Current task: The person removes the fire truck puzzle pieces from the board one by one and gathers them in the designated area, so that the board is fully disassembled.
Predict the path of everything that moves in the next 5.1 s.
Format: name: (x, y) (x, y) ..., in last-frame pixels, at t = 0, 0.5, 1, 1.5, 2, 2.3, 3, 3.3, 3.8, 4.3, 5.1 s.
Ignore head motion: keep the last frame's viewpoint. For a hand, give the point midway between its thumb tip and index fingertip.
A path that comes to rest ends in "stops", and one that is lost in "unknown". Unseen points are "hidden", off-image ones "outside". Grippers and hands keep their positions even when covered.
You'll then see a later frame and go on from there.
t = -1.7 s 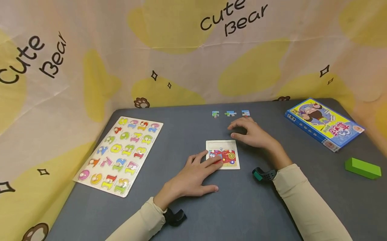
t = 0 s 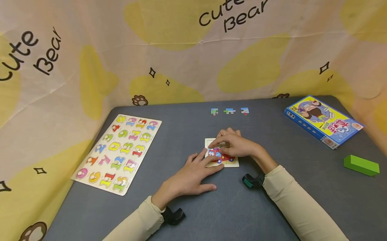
pink and white cartoon face puzzle piece: (212, 153) (212, 153) (212, 153) (212, 153) (212, 153) (212, 153) (212, 153) (212, 152) (214, 149) (218, 139) (217, 127)
right hand: (213, 150) (213, 150) (212, 150) (211, 152) (211, 153) (210, 152) (210, 152) (210, 151) (211, 148) (217, 139) (215, 127)

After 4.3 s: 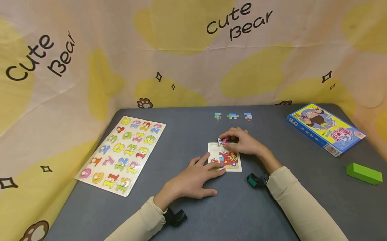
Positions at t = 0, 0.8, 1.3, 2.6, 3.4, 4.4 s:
pink and white cartoon face puzzle piece: (222, 143) (221, 131) (219, 127) stops
right hand: (220, 143) (219, 131) (217, 128) (222, 123) (231, 130) (227, 145)

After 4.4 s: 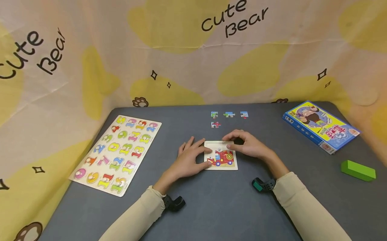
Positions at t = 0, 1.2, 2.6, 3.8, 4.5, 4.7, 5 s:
right hand: (223, 144) (217, 155) stops

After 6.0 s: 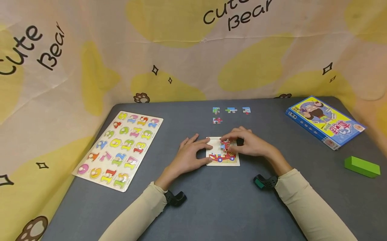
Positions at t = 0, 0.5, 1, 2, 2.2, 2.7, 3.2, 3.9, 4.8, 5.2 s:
red and blue truck middle puzzle piece: (225, 145) (233, 138) (235, 131) (232, 122) stops
right hand: (222, 145) (231, 136) (232, 129) (230, 122) (230, 120) (233, 122) (233, 121) (239, 125) (230, 144) (228, 150)

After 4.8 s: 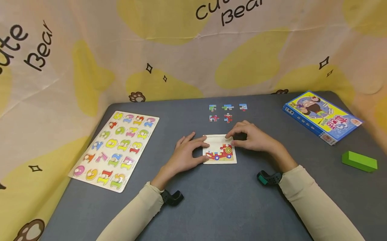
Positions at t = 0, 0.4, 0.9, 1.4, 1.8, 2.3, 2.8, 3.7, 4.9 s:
red puzzle piece with yellow hose reel: (227, 149) (227, 149) (227, 149) (227, 149) (228, 149) (228, 149) (228, 146) (233, 138) (245, 128)
right hand: (227, 142) (224, 149) (224, 149) (224, 149) (224, 149) (224, 149) (224, 146) (231, 139) (243, 127)

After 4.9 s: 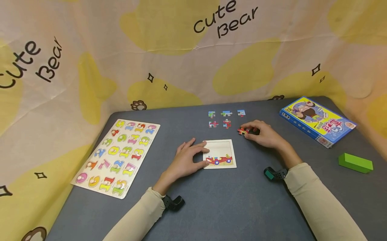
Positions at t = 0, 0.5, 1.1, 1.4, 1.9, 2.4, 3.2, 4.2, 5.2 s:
red puzzle piece with yellow hose reel: (243, 132) (241, 127) (240, 123) stops
right hand: (241, 131) (241, 127) (239, 124) (240, 123) (242, 123) (242, 122) (223, 137) (209, 158) (208, 161)

